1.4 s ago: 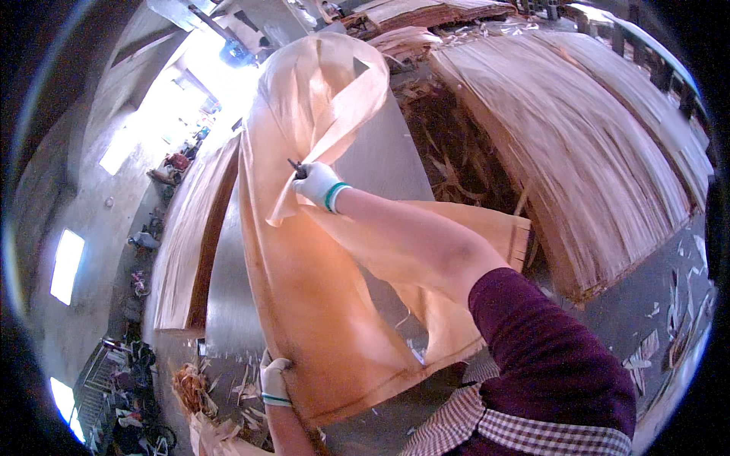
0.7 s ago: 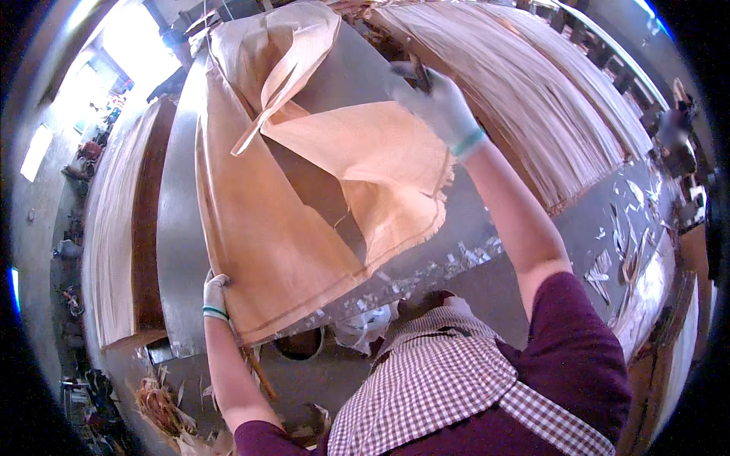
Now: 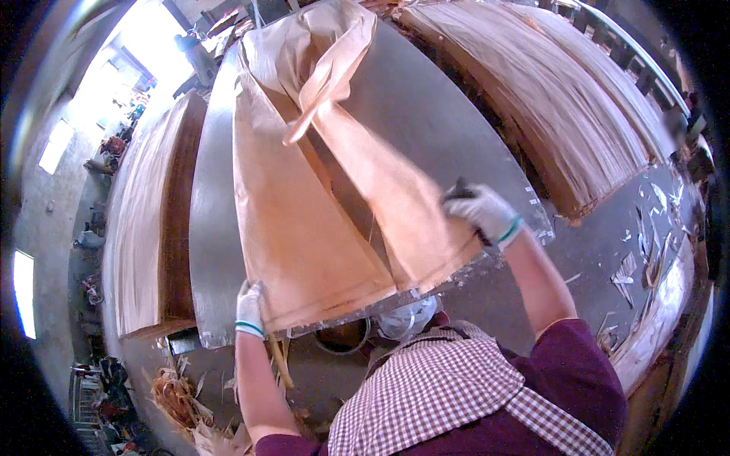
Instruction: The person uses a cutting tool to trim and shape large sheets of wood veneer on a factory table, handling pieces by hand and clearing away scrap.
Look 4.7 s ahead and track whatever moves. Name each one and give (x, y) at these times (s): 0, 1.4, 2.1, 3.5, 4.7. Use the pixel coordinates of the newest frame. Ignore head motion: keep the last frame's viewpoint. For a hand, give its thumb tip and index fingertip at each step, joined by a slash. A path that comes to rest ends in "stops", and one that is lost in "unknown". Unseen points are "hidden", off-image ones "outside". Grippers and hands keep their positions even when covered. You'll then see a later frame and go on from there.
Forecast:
large thin wood veneer sheet: (325, 182) (336, 149) (331, 179) (283, 168) (281, 180)
black cutting knife: (468, 207) (507, 202) (345, 262) (308, 283) (309, 292)
long bamboo stick: (281, 363) (281, 363) (281, 363) (246, 173) (255, 165)
left hand: (258, 281)/(259, 275) (249, 284)/(249, 280) (313, 263)/(301, 255) (208, 308)/(201, 305) (210, 329)/(205, 324)
right hand: (449, 208)/(446, 205) (504, 204)/(507, 202) (347, 267)/(342, 264) (302, 287)/(308, 281) (304, 297)/(313, 283)

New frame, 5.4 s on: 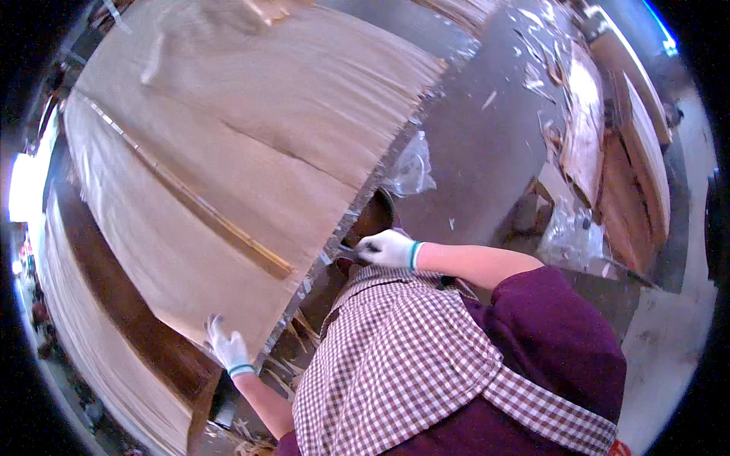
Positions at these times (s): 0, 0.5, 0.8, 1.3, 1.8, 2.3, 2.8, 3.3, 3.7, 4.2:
large thin wood veneer sheet: (240, 142) (211, 107) stops
black cutting knife: (354, 250) (390, 195) (347, 252) (364, 241) (374, 185) (363, 144) (373, 162) (269, 111) (282, 132) (204, 68)
white paper tape strip: hidden hidden hidden (341, 250) (348, 200) (322, 163) (352, 169) (231, 126) (271, 137) (171, 81)
left hand: (232, 334)/(216, 319) (300, 290)/(307, 289) (328, 294)/(331, 287) (337, 265)/(345, 256) (314, 208)/(317, 203) (307, 182)/(278, 171) (349, 183)/(329, 163) (262, 152)/(220, 145) (266, 144)/(250, 128) (191, 106)/(168, 117)
right hand: (363, 254)/(361, 248) (394, 198)/(393, 196) (347, 261)/(338, 249) (358, 254)/(354, 253) (373, 194)/(367, 191) (343, 155)/(348, 156) (361, 174)/(364, 174) (246, 124)/(250, 127) (275, 134)/(287, 133) (188, 78)/(192, 81)

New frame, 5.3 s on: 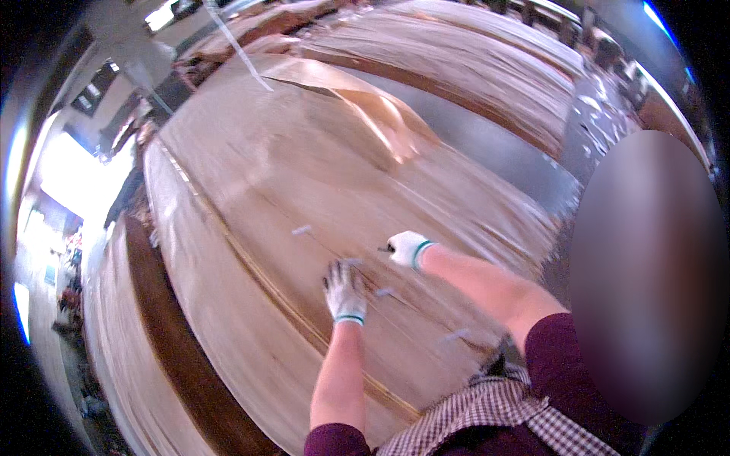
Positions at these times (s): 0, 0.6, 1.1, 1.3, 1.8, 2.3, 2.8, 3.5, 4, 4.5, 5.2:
black cutting knife: (387, 249) (538, 327) (555, 391) (558, 413) (533, 388) (507, 396) (491, 357) (646, 319) (625, 232) (615, 137) (535, 73)
long white paper tape strip: hidden (522, 322) (512, 368) (518, 386) (480, 403) (482, 401) (472, 383) (590, 335) (605, 235) (594, 153) (523, 87)
left hand: (356, 279)/(339, 262) (421, 329)/(424, 316) (532, 343)/(542, 344) (520, 355)/(524, 354) (481, 405)/(484, 400) (464, 388)/(477, 394) (463, 409)/(463, 389) (486, 388)/(475, 368) (620, 239)/(622, 225) (602, 141)/(600, 137) (454, 119)/(441, 121)
right hand: (392, 258)/(393, 254) (534, 328)/(535, 325) (535, 420)/(531, 412) (550, 418)/(552, 408) (529, 395)/(529, 389) (499, 408)/(494, 395) (487, 368)/(489, 361) (643, 309)/(643, 308) (623, 230)/(618, 235) (613, 139)/(607, 135) (534, 77)/(532, 76)

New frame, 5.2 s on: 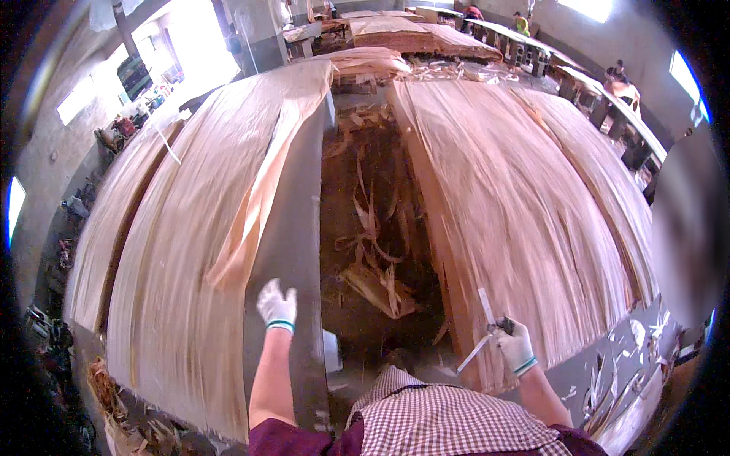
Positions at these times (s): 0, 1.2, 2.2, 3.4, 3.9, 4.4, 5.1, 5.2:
large thin wood veneer sheet: (200, 228) (246, 165) (273, 107) stops
black cutting knife: (503, 326) (383, 138) (312, 116) (287, 190) (293, 141) (284, 134) (294, 114) (296, 108)
long white paper tape strip: (488, 319) (369, 136) (297, 122) (276, 199) (284, 149) (296, 139) (306, 120) (310, 114)
left hand: (294, 293)/(279, 283) (251, 192)/(247, 189) (300, 162)/(283, 161) (275, 212)/(259, 215) (267, 204)/(249, 208) (281, 143)/(270, 143) (291, 122)/(284, 119) (290, 122)/(283, 119)
right hand: (492, 331)/(490, 327) (380, 140)/(379, 143) (303, 119)/(305, 122) (273, 198)/(276, 201) (284, 146)/(286, 151) (282, 134)/(284, 138) (294, 114)/(296, 117) (296, 109)/(299, 111)

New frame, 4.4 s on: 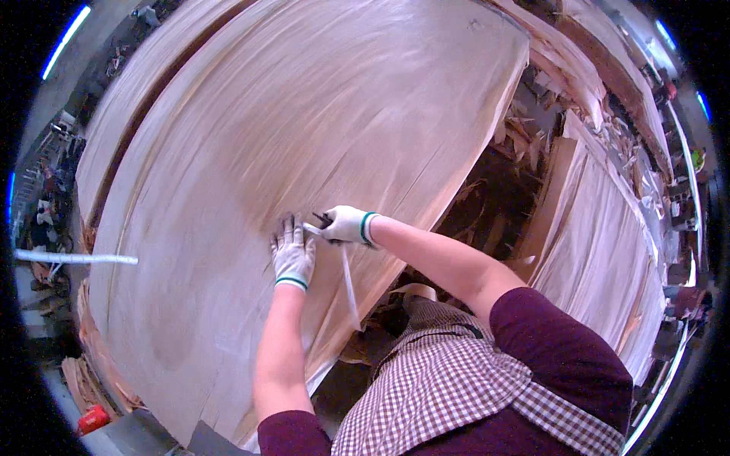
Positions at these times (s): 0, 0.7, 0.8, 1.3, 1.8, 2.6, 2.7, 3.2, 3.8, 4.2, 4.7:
large thin wood veneer sheet: (291, 182) (291, 182) (291, 182) (291, 182) (291, 182) (296, 216) (306, 212) (344, 155) (349, 131) (290, 161) (290, 161)
black cutting knife: (325, 222) (389, 145) (404, 131) (409, 231) (260, 342) (491, 287) (505, 259) (489, 227) (497, 203) (466, 269) (413, 362)
long white paper tape strip: (340, 251) (401, 180) (418, 171) (376, 234) (230, 351) (473, 307) (493, 264) (476, 225) (487, 202) (454, 282) (414, 392)
left hand: (312, 239)/(295, 217) (371, 165)/(364, 143) (369, 165)/(363, 142) (331, 249)/(315, 233) (231, 365)/(205, 372) (374, 362)/(366, 344) (366, 348)/(353, 327) (340, 344)/(338, 338) (364, 320)/(344, 308) (383, 308)/(357, 295) (356, 333)/(331, 342)
right hand: (320, 228)/(323, 226) (388, 149)/(392, 152) (401, 139)/(406, 140) (388, 237)/(392, 242) (239, 352)/(247, 352) (487, 296)/(487, 296) (497, 268)/(495, 269) (481, 227)/(473, 225) (483, 203)/(486, 211) (468, 281)/(465, 276) (425, 375)/(397, 358)

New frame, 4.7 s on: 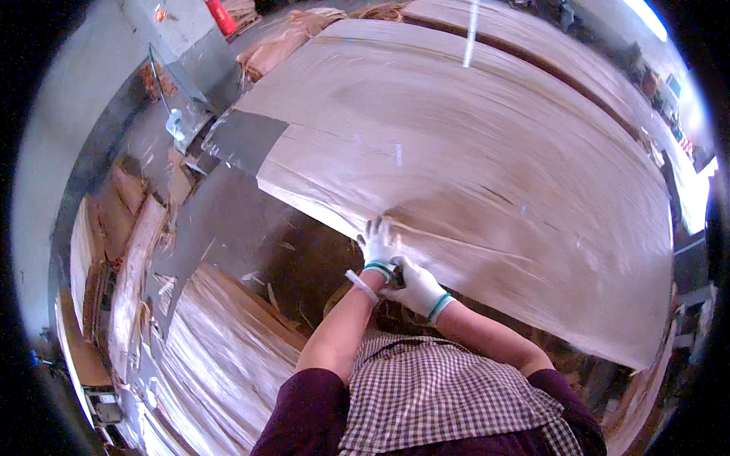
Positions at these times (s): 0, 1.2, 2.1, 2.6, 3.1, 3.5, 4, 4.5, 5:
black cutting knife: (397, 277) (300, 200) (568, 331) (577, 337) (627, 361) (645, 360) (635, 379) (625, 395) (636, 339)
long white paper tape strip: (363, 286) (283, 244) (373, 302) (497, 340) (557, 369) (587, 383) (566, 407) (664, 350) (666, 345)
narrow veneer offcut strip: hidden hidden (493, 299) (559, 331) (600, 351) (622, 361) (593, 383) (657, 371) hidden
left hand: (397, 236)/(384, 216) (261, 189)/(277, 185) (404, 245)/(415, 252) (538, 311)/(537, 317) (582, 346)/(577, 356) (605, 343)/(605, 343) (577, 387)/(574, 390) (670, 335)/(671, 331) (662, 333)/(664, 320)
right hand: (386, 291)/(396, 264) (313, 203)/(319, 203) (566, 341)/(565, 334) (575, 345)/(574, 340) (626, 366)/(625, 362) (641, 369)/(640, 365) (617, 411)/(614, 412) (625, 398)/(621, 400) (636, 341)/(634, 341)

